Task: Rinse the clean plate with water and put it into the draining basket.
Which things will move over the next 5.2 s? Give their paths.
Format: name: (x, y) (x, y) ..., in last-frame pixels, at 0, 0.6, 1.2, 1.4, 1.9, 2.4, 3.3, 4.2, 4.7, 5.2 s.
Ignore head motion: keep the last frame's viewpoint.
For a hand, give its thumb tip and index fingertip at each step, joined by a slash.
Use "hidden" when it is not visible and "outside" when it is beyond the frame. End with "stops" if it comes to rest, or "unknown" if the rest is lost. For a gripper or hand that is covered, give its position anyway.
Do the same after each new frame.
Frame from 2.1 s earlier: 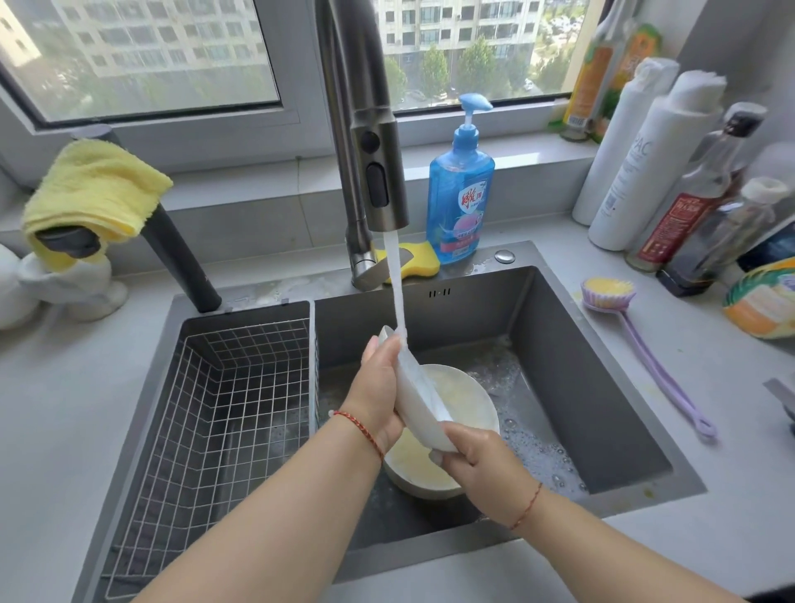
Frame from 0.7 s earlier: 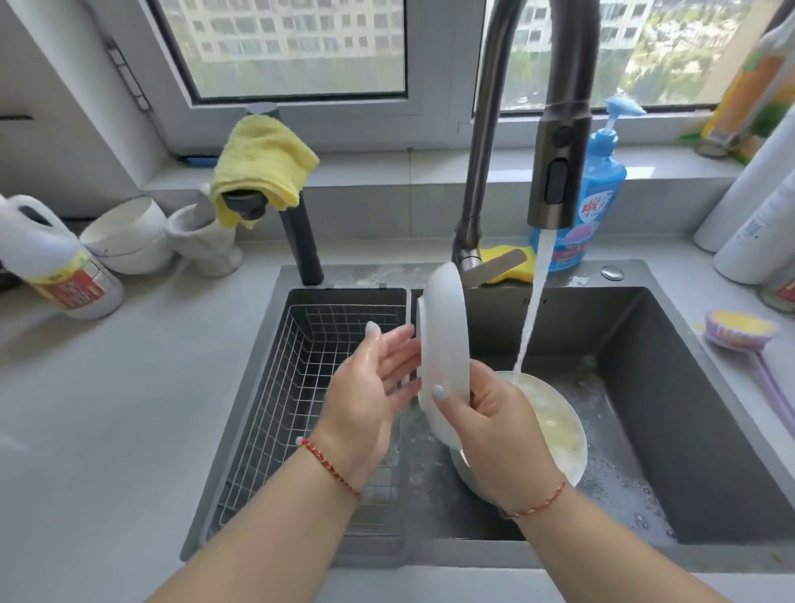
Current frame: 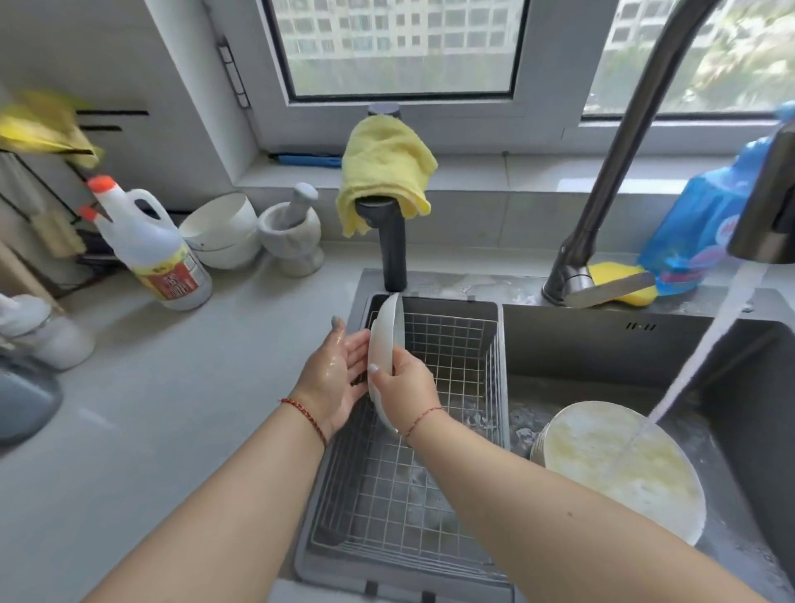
white ceramic plate: (386, 348) (380, 348) (370, 363) stops
white ceramic plate: (624, 470) (624, 470) (624, 470) (624, 470) (601, 475) (595, 475) (603, 479) (625, 468) (610, 450) (610, 464)
left hand: (336, 314)/(375, 333) (323, 321)/(363, 333) (437, 324)/(462, 330) (538, 381)/(560, 396) (565, 426)/(570, 454) (564, 434)/(559, 451) (558, 448)/(590, 466) (590, 422)/(604, 431) (567, 413)/(579, 416) (577, 418)/(593, 424)
right hand: (371, 362)/(370, 355) (330, 374)/(332, 363) (474, 380)/(466, 380) (566, 418)/(556, 422) (700, 495)/(688, 489) (688, 489)/(694, 483) (725, 505)/(711, 504) (593, 436)/(567, 406) (655, 529)/(615, 486) (637, 436)/(620, 401)

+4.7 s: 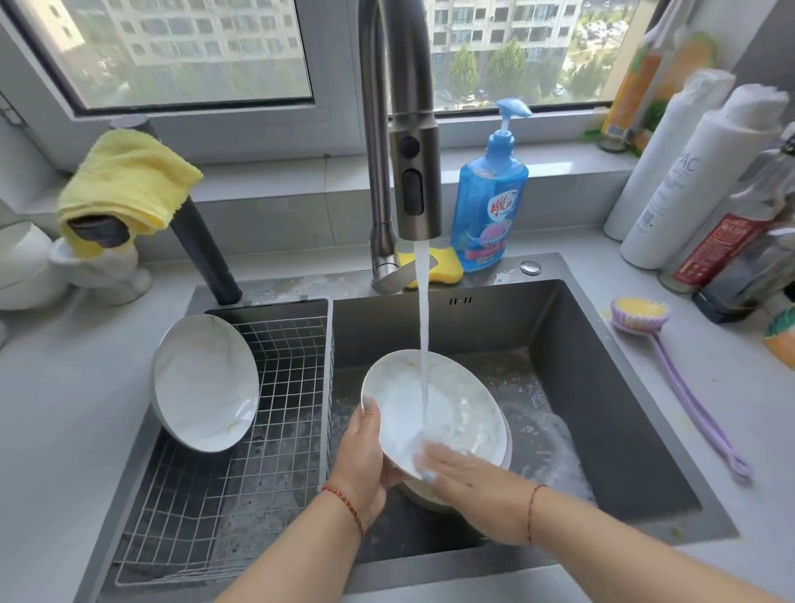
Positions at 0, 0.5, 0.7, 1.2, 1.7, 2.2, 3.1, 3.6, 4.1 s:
white ceramic plate: (435, 416) (438, 428) (430, 423) (451, 428) (452, 413) (439, 391) (433, 402) (442, 410) (435, 418)
left hand: (370, 393)/(391, 393) (375, 396)/(399, 398) (370, 391)/(389, 392) (424, 364)/(414, 382) (374, 367)/(411, 387) (371, 365)/(385, 370) (363, 408)/(382, 401) (382, 408)/(399, 418) (369, 368)/(414, 390)
right hand: (436, 478)/(416, 449) (435, 400)/(430, 372) (448, 479)/(434, 452) (458, 471)/(456, 471) (486, 446)/(466, 412) (501, 400)/(470, 371) (487, 367)/(451, 359) (457, 390)/(442, 385) (390, 460)/(372, 429)

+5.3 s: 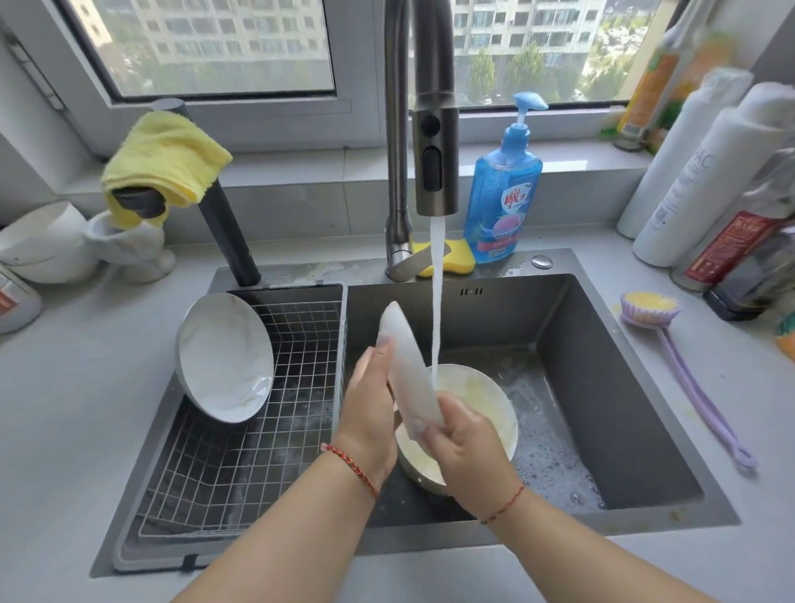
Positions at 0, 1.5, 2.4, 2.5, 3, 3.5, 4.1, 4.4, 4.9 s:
white ceramic plate: (225, 357) (189, 346) (184, 354) stops
white ceramic plate: (410, 370) (226, 341) (235, 356) stops
white ceramic plate: (467, 410) (467, 410) (467, 410) (467, 410) (467, 410) (452, 425) (455, 422) (464, 415) (452, 383)
left hand: (389, 323)/(396, 341) (145, 359)/(172, 350) (183, 344)/(208, 337) (240, 344)/(266, 336) (380, 392)/(386, 404) (387, 401)/(392, 425) (387, 399)/(395, 431) (395, 410)/(398, 433) (387, 376)/(426, 384)
right hand: (414, 416)/(405, 408) (198, 356)/(193, 370) (265, 349)/(252, 346) (318, 365)/(302, 370) (514, 430)/(518, 426) (511, 424)/(511, 426) (509, 418)/(511, 418) (530, 420)/(522, 422) (508, 390)/(495, 393)

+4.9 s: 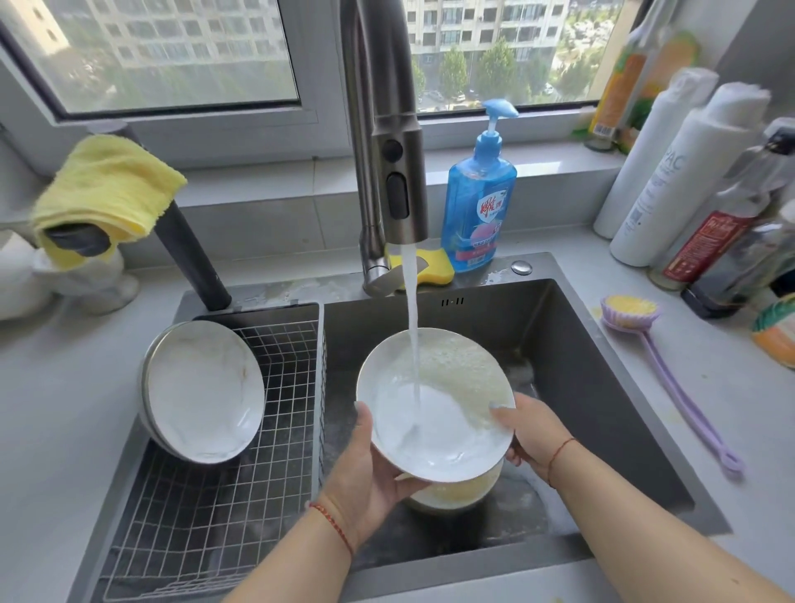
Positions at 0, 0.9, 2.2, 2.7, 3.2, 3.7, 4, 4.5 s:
white ceramic plate: (435, 405) (431, 428) (423, 434) (443, 432) (451, 413) (423, 392) (416, 396) (419, 413)
left hand: (367, 403)/(409, 406) (363, 410)/(402, 411) (370, 399)/(391, 402) (424, 377)/(426, 401) (379, 356)/(409, 381) (356, 382)/(378, 389) (350, 376)/(367, 379) (354, 384)/(367, 388)
right hand: (493, 406)/(480, 409) (378, 433)/(356, 406) (438, 472)/(422, 444) (460, 472)/(458, 473) (470, 437)/(458, 413) (472, 389)/(447, 363) (477, 395)/(447, 378) (477, 405)/(448, 381)

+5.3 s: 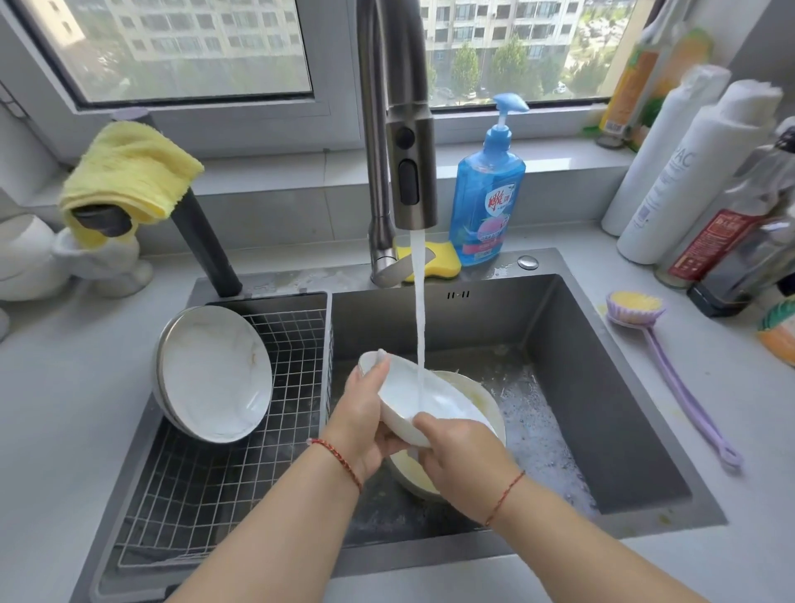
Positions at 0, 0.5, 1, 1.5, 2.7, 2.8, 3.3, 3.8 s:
white ceramic plate: (159, 377) (159, 377) (159, 377) (159, 377) (158, 384) (155, 384) (169, 362) (165, 362)
white ceramic plate: (216, 373) (216, 373) (216, 373) (216, 373) (200, 378) (196, 378) (183, 359) (178, 359)
white ceramic plate: (425, 400) (435, 407) (404, 399) (412, 402) (240, 358) (231, 357) (198, 354) (209, 357)
left hand: (383, 350)/(401, 370) (372, 363)/(394, 353) (364, 350)/(359, 342) (362, 342)/(375, 355) (98, 373)/(151, 354) (98, 373)/(138, 355) (95, 372)/(149, 359) (75, 377)/(142, 362)
right hand: (416, 450)/(419, 444) (407, 384)/(400, 350) (414, 459)/(402, 445) (414, 427)/(402, 413) (216, 360)/(207, 362) (207, 361)/(199, 364) (164, 375)/(172, 403) (163, 378)/(157, 409)

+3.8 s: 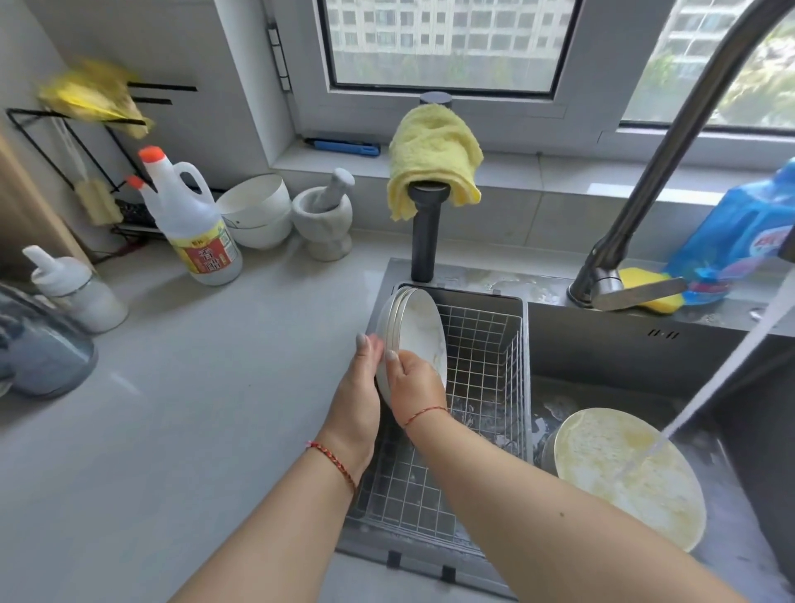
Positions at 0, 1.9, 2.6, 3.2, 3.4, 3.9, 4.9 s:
white ceramic plate: (422, 338) (429, 359) stops
white ceramic plate: (630, 476) (593, 481) (586, 481) (606, 477) (607, 459) (605, 427) (613, 454)
left hand: (361, 334)/(376, 329) (601, 447)/(609, 462) (572, 445)/(575, 470) (589, 471)/(596, 475) (592, 442)/(604, 452) (610, 415)/(607, 402) (606, 429)/(616, 426)
right hand: (391, 349)/(389, 377) (674, 462)/(675, 456) (690, 493)/(683, 491) (744, 495)/(714, 488) (740, 486)/(709, 466) (735, 460)/(728, 430) (706, 475)/(685, 448)

